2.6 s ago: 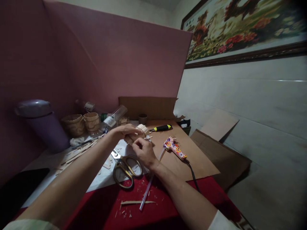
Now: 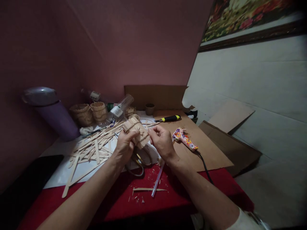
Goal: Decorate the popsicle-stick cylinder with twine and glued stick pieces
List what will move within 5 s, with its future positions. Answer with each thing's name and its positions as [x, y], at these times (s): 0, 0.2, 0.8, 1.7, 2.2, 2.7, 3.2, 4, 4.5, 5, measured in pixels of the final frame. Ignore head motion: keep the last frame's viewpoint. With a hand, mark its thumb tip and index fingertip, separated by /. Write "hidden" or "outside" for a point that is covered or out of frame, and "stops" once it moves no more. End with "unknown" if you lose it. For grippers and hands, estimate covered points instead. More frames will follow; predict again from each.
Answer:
twine-wrapped popsicle-stick cylinder: [137, 132] [135, 132] [137, 132] [136, 132] [136, 132] [137, 133] [127, 129] [126, 128] [137, 134] [134, 132]
left hand: [142, 130]/[136, 124] [141, 131]/[136, 123] [137, 130]/[134, 125] [137, 128]/[133, 125] [134, 127]/[137, 126] [133, 126]/[137, 124] [119, 121]/[121, 118] [117, 121]/[120, 117] [132, 123]/[137, 122] [137, 127]/[132, 125]
right hand: [148, 128]/[149, 135] [145, 135]/[141, 130] [145, 138]/[141, 138] [144, 133]/[145, 135] [144, 134]/[144, 137] [144, 135]/[144, 136] [153, 137]/[152, 138] [152, 140]/[150, 141] [143, 136]/[141, 138] [145, 136]/[143, 138]

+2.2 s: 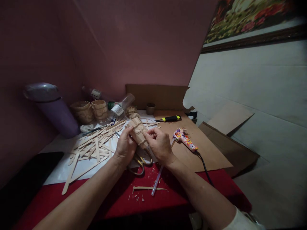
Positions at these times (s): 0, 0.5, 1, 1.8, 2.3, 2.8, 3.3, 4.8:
twine-wrapped popsicle-stick cylinder: [138, 131] [138, 132] [129, 127] [127, 127] [139, 133] [136, 131] [135, 130] [139, 135]
left hand: [136, 125]/[139, 124] [134, 124]/[138, 123] [120, 119]/[122, 117] [118, 120]/[121, 116] [134, 121]/[139, 121] [139, 125]/[133, 123] [140, 127]/[134, 122] [132, 121]/[142, 125]
right hand: [145, 133]/[145, 136] [145, 134]/[145, 135] [154, 136]/[153, 138] [153, 140]/[150, 141] [145, 135]/[142, 136] [146, 135]/[144, 137] [146, 135]/[144, 138] [148, 137]/[142, 137]

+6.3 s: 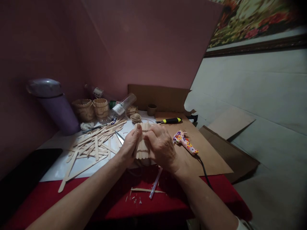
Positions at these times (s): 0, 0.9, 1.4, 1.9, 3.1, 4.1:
twine-wrapped popsicle-stick cylinder: [143, 141] [144, 142] [137, 132] [137, 132] [135, 131] [147, 125]
left hand: [143, 124]/[148, 131] [148, 128]/[148, 129] [134, 118]/[143, 122] [136, 119]/[138, 123] [134, 119]/[135, 119] [139, 126]/[136, 126]
right hand: [145, 138]/[145, 140] [147, 137]/[145, 140] [165, 132]/[165, 133] [147, 127]/[151, 132] [147, 133]/[144, 136] [139, 134]/[149, 126]

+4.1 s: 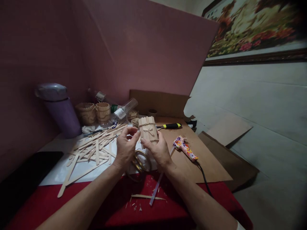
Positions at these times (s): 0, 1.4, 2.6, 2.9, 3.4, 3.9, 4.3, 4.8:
twine-wrapped popsicle-stick cylinder: [148, 130] [149, 131] [147, 131] [147, 131] [146, 131] [137, 130] [134, 130] [134, 128]
black and yellow utility knife: [170, 126] [170, 126] [170, 126] [170, 126] [170, 126] [170, 126] [165, 127] [169, 120]
left hand: [141, 131]/[138, 131] [143, 140]/[146, 143] [141, 136]/[142, 138] [133, 128]/[133, 133] [148, 133]/[147, 130] [136, 127]/[140, 126] [132, 126]/[137, 125] [135, 127]/[136, 126]
right hand: [141, 139]/[150, 131] [143, 141]/[157, 127] [140, 142]/[151, 128] [142, 140]/[149, 130] [139, 144]/[147, 129] [167, 119]/[166, 118] [170, 129]/[166, 127] [166, 121]/[162, 114]

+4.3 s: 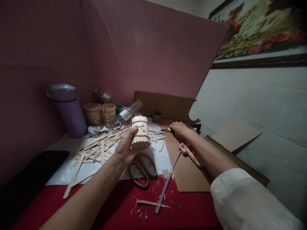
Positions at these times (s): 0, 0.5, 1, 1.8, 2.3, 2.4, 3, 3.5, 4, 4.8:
black and yellow utility knife: [172, 130] [181, 122] [162, 143] [161, 143] [161, 143] [161, 144] [160, 146] stops
left hand: [138, 128]/[143, 127] [141, 129]/[143, 128] [143, 131]/[142, 121] [145, 133]/[140, 122] [137, 124]/[140, 121] [137, 124]/[139, 121] [137, 126]/[139, 121] [136, 127]/[137, 121] [136, 128]/[137, 123] [138, 128]/[138, 126]
right hand: [175, 132]/[171, 129] [173, 124]/[169, 117] [158, 143]/[156, 134] [160, 145]/[156, 134] [159, 146]/[155, 135] [158, 147]/[155, 135] [158, 148]/[154, 135] [158, 149]/[154, 137] [158, 152]/[154, 140] [158, 152]/[155, 140]

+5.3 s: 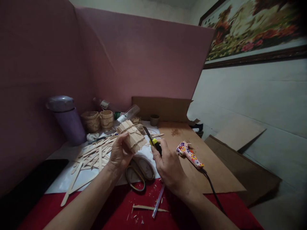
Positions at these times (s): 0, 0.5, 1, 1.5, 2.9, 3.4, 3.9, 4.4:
black and yellow utility knife: [157, 146] [158, 169] [157, 173] [157, 172] [155, 172] [158, 170] [159, 165] [169, 131]
left hand: [129, 132]/[131, 126] [131, 132]/[136, 129] [132, 133]/[137, 133] [133, 134]/[139, 133] [133, 133]/[136, 132] [136, 134]/[139, 132] [128, 130]/[132, 128] [126, 130]/[127, 125]
right hand: [154, 147]/[153, 145] [148, 153]/[147, 161] [146, 156]/[145, 162] [145, 155]/[144, 161] [145, 153]/[143, 161] [152, 150]/[147, 158] [150, 145]/[151, 153] [164, 130]/[165, 133]

